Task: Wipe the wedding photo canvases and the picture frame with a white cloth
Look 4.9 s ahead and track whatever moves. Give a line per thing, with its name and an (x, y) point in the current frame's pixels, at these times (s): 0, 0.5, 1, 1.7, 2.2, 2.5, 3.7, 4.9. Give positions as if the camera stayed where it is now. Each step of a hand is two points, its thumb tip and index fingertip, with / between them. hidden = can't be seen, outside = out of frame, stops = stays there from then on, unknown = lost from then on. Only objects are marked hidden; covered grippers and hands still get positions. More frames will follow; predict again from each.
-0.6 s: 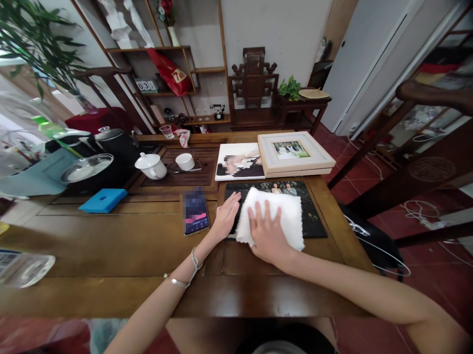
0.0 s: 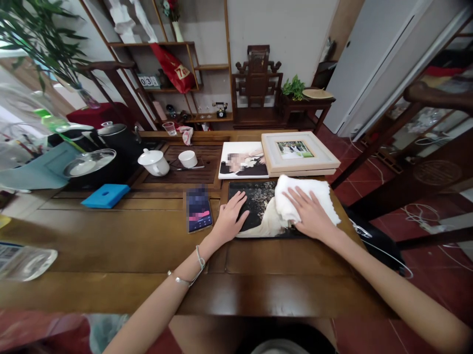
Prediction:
white cloth: (306, 202) (294, 227) (305, 198) (302, 195) (301, 204) (294, 206) (306, 209) (283, 234)
right hand: (294, 217)/(283, 194) (292, 253)/(268, 223) (297, 216)/(282, 194) (293, 212)/(279, 190) (295, 225)/(276, 201) (286, 229)/(268, 202) (301, 231)/(280, 205) (267, 255)/(256, 220)

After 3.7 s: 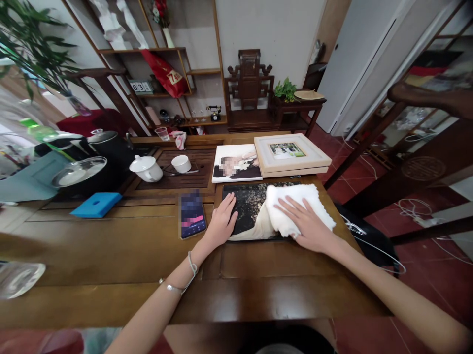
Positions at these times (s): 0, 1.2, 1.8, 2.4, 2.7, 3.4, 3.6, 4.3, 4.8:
white cloth: (299, 209) (277, 235) (268, 232) (246, 192) (250, 201) (261, 225) (269, 234) (301, 197) (282, 221)
right hand: (294, 231)/(274, 206) (262, 257)/(250, 222) (250, 260)/(241, 230) (234, 188)/(239, 186) unknown

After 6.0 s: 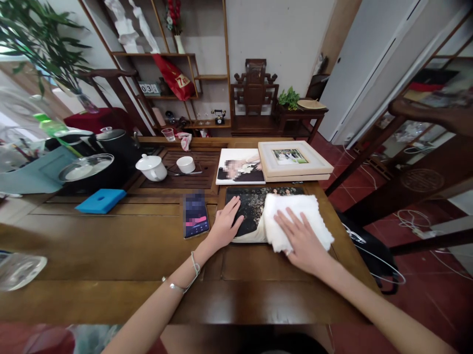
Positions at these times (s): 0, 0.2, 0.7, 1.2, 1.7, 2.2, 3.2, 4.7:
white cloth: (297, 222) (284, 246) (269, 235) (269, 213) (263, 227) (425, 220) (349, 226) (315, 230)
dark wedding photo canvas with white back and stand: (274, 214) (274, 214) (274, 214) (274, 214) (274, 218) (333, 182) (272, 222) (271, 224)
left hand: (242, 216)/(244, 200) (242, 216)/(243, 201) (237, 211)/(243, 202) (228, 207)/(224, 198) (210, 198)/(210, 194) (247, 219)/(248, 216) (236, 209)/(236, 209) (242, 233)/(230, 209)
right hand: (288, 245)/(274, 216) (272, 272)/(259, 236) (256, 258)/(245, 225) (259, 234)/(249, 210) (257, 240)/(240, 225) (341, 207)/(330, 194) (338, 237)/(333, 228) (315, 240)/(295, 230)

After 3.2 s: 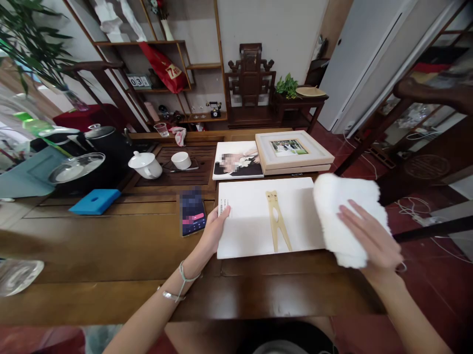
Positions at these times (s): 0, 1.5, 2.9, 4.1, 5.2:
white cloth: (351, 218) (316, 223) (328, 200) (318, 232) (302, 194)
left hand: (234, 204)/(234, 204) (241, 228)/(228, 205) (246, 220)/(251, 207) (239, 215)/(241, 200) (240, 215)/(242, 201)
right hand: (340, 230)/(335, 221) (315, 233)/(296, 224) (326, 212)/(306, 201) (316, 255)/(292, 229) (298, 213)/(280, 192)

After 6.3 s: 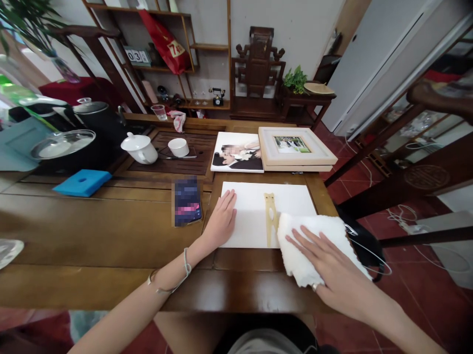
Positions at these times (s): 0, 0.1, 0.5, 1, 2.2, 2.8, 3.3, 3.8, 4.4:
white cloth: (320, 251) (313, 237) (302, 196) (305, 212) (245, 189) (265, 231) (267, 230) (276, 243) (271, 218)
right hand: (322, 274)/(286, 234) (316, 259)/(284, 223) (290, 214)/(278, 190) (298, 224)/(282, 201) (234, 192)/(236, 193) (244, 254)/(242, 222) (257, 258)/(244, 224) (262, 271)/(248, 232) (268, 243)/(250, 213)

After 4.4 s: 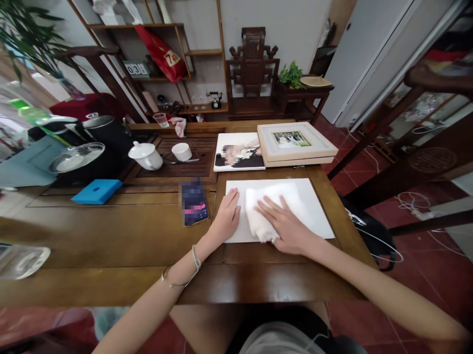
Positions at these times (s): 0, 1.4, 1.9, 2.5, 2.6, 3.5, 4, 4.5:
white cloth: (275, 211) (311, 206) (307, 194) (324, 235) (317, 217) (309, 205) (313, 217) (294, 187)
right hand: (274, 236)/(255, 208) (308, 230)/(284, 203) (301, 213)/(283, 188) (329, 264)/(294, 226) (321, 243)/(291, 211) (313, 224)/(288, 199) (315, 238)/(287, 209) (283, 188)/(277, 180)

